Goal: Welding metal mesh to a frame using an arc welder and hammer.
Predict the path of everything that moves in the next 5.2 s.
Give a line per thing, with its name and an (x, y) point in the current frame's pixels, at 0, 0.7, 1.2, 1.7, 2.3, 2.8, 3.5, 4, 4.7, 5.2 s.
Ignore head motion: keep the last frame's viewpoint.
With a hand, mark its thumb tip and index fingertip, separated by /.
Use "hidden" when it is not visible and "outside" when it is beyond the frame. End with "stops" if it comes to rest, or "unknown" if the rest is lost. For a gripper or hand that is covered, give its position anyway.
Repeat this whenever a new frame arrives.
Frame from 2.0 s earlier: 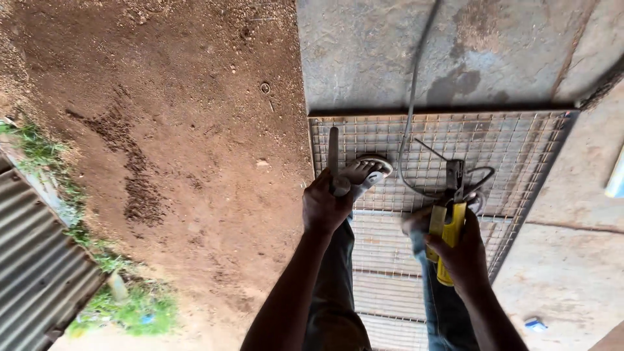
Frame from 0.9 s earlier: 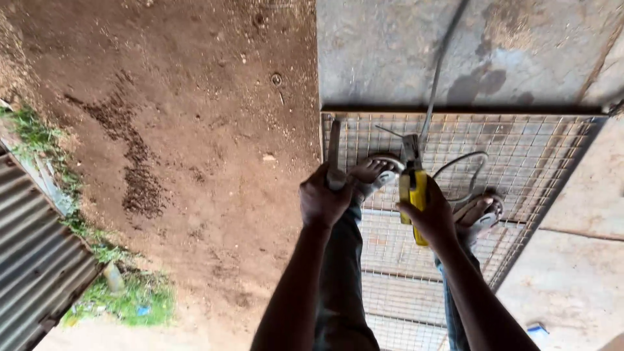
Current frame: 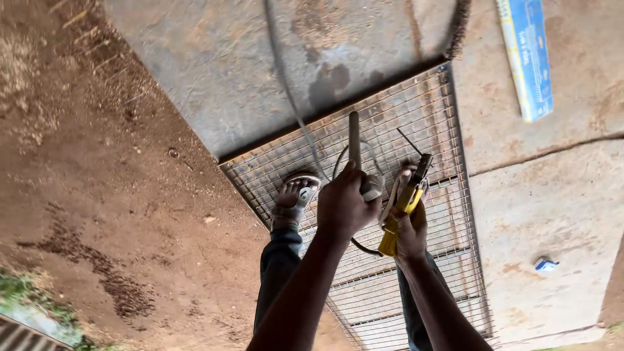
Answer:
metal hammer: (357, 161) (427, 150) (445, 139) (444, 129) (436, 126) (443, 126) (447, 127) (450, 130) (423, 137) (299, 197)
yellow welding electrode holder with cable: (407, 203) (441, 200) (453, 193) (430, 157) (425, 158) (418, 154) (422, 155) (421, 158) (436, 192) (380, 207)
left hand: (376, 193)/(364, 189) (434, 183)/(425, 170) (453, 170)/(447, 158) (449, 165)/(442, 149) (443, 155)/(434, 146) (450, 155)/(441, 146) (450, 155)/(442, 150) (452, 155)/(445, 149) (432, 168)/(425, 162) (317, 223)/(306, 212)
right hand: (395, 209)/(401, 193) (435, 205)/(436, 190) (446, 195)/(448, 179) (420, 168)/(439, 150) (412, 164)/(434, 149) (410, 158)/(423, 147) (413, 159)/(417, 153) (414, 161)/(417, 154) (430, 198)/(431, 183) (368, 219)/(384, 194)

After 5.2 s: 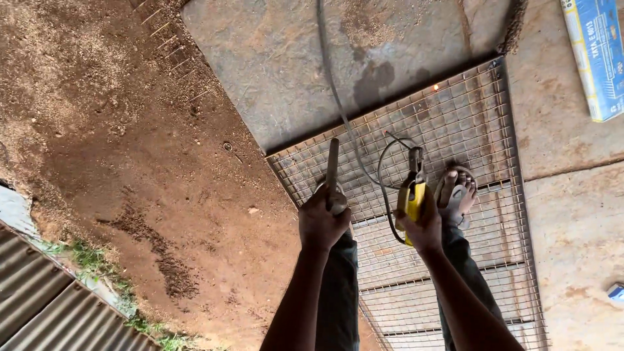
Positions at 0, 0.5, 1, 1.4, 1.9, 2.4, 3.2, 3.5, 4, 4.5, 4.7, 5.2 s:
metal hammer: (332, 177) (341, 166) (337, 168) (337, 167) (339, 166) (338, 166) (339, 166) (340, 166) (340, 166) (340, 164) (333, 167) (274, 201)
yellow welding electrode holder with cable: (412, 196) (387, 179) (403, 158) (376, 170) (368, 171) (367, 173) (369, 172) (369, 173) (368, 174) (387, 172) (381, 174) (334, 183)
left hand: (348, 203)/(338, 191) (355, 194)/(343, 177) (350, 197)/(336, 173) (349, 195)/(339, 179) (352, 192)/(343, 182) (352, 192)/(342, 183) (352, 188)/(343, 182) (353, 188)/(343, 182) (353, 188)/(343, 185) (353, 189)/(344, 181) (347, 192)/(338, 187) (289, 221)/(279, 208)
right hand: (399, 206)/(417, 184) (373, 192)/(390, 172) (374, 169)/(396, 156) (364, 178)/(377, 166) (357, 176)/(367, 167) (361, 175)/(362, 174) (360, 176)/(364, 173) (360, 175)/(364, 173) (358, 175)/(363, 174) (375, 178)/(379, 173) (373, 182)/(378, 175) (324, 194)/(336, 178)

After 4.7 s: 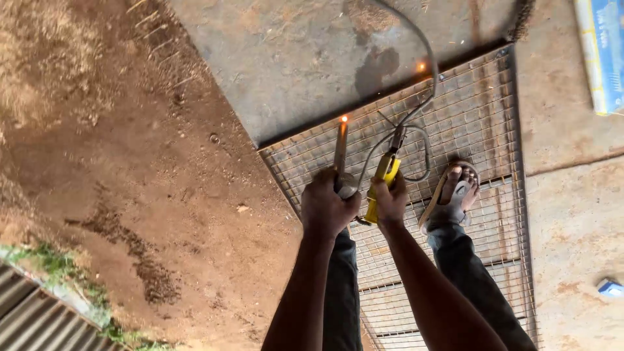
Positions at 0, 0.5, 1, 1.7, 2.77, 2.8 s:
metal hammer: (340, 163) (272, 201) (256, 184) stops
yellow welding electrode holder with cable: (386, 172) (335, 182) (311, 185) (306, 184) stops
left hand: (356, 191)/(346, 184) (289, 223)/(277, 209) (268, 203)/(263, 197) stops
right hand: (378, 180)/(383, 173) (325, 193)/(337, 177) (300, 197)/(315, 177) (295, 194)/(310, 178) (293, 193)/(305, 181) (293, 193)/(305, 181)

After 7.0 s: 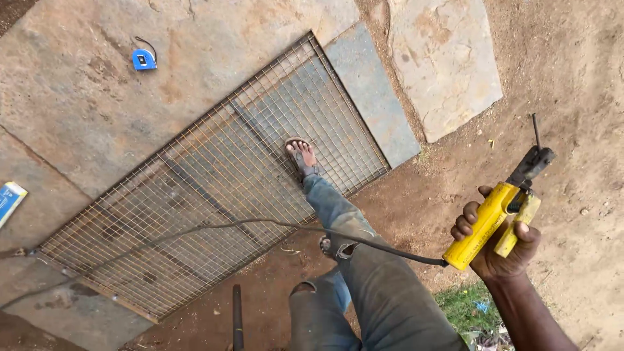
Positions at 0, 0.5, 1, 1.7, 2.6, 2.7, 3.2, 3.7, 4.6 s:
metal hammer: hidden hidden (323, 345) (356, 343) (307, 319) (299, 315) (318, 143) (328, 50) (334, 32)
yellow welding electrode holder with cable: (495, 213) (477, 236) (457, 282) (456, 298) (474, 246) (464, 232) (414, 132) (400, 100) (333, 98)
right hand: (523, 229)/(483, 199) (499, 254)/(468, 222) (478, 310)/(448, 267) (479, 328)/(450, 279) (477, 263)/(465, 225) (464, 246)/(456, 212) (407, 138)/(409, 130) (389, 111)/(393, 105) (325, 97)/(332, 98)

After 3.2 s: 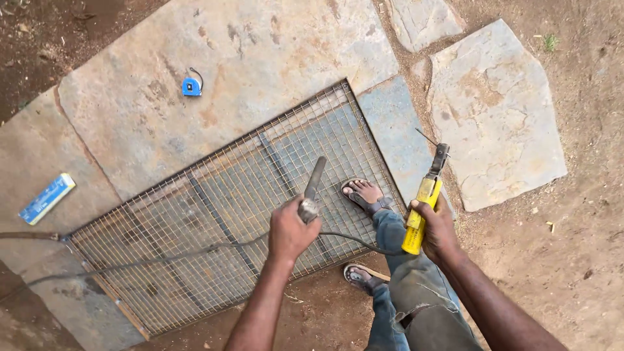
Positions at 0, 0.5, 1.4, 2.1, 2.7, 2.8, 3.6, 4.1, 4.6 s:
metal hammer: (312, 191) (348, 98) (354, 82) (358, 91) (360, 100) (361, 98) (366, 95) stops
yellow welding electrode holder with cable: (426, 198) (420, 160) (351, 146) (353, 148) (341, 143) (337, 139) (331, 132) stops
left hand: (312, 216)/(306, 204) (354, 121)/(345, 113) (352, 97)/(346, 89) (351, 103)/(348, 91) (358, 114)/(355, 94) (357, 114)/(354, 95) (363, 109)/(357, 92) stops
right hand: (416, 203)/(422, 194) (404, 169)/(413, 163) (341, 145)/(351, 146) (342, 144)/(355, 149) (335, 134)/(349, 140) (330, 132)/(343, 138) (330, 126)/(335, 130) stops

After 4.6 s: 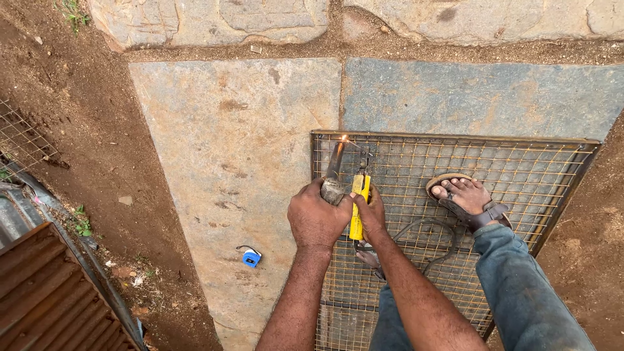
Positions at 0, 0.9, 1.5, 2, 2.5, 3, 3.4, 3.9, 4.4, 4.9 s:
metal hammer: (333, 175) (340, 200) (342, 209) (343, 231) (412, 232) (420, 226) (418, 231) (421, 231) (425, 227) (425, 223)
yellow welding electrode holder with cable: (360, 193) (406, 229) (429, 195) (465, 224) (461, 210) (419, 210) (428, 202) (419, 202) (411, 200) (411, 201)
left hand: (347, 196)/(324, 182) (347, 215)/(334, 212) (348, 217)/(332, 210) (351, 244)/(335, 235) (416, 243)/(401, 229) (425, 240)/(409, 221) (423, 244)/(408, 226) (425, 248)/(413, 225) (427, 244)/(412, 218) (426, 240)/(410, 218)
right hand: (354, 194)/(362, 183) (400, 231)/(412, 216) (418, 205)/(440, 184) (457, 230)/(468, 215) (452, 212)/(467, 195) (410, 214)/(423, 198) (419, 204)/(434, 190) (407, 208)/(429, 191) (397, 208)/(419, 191) (400, 206)/(411, 193)

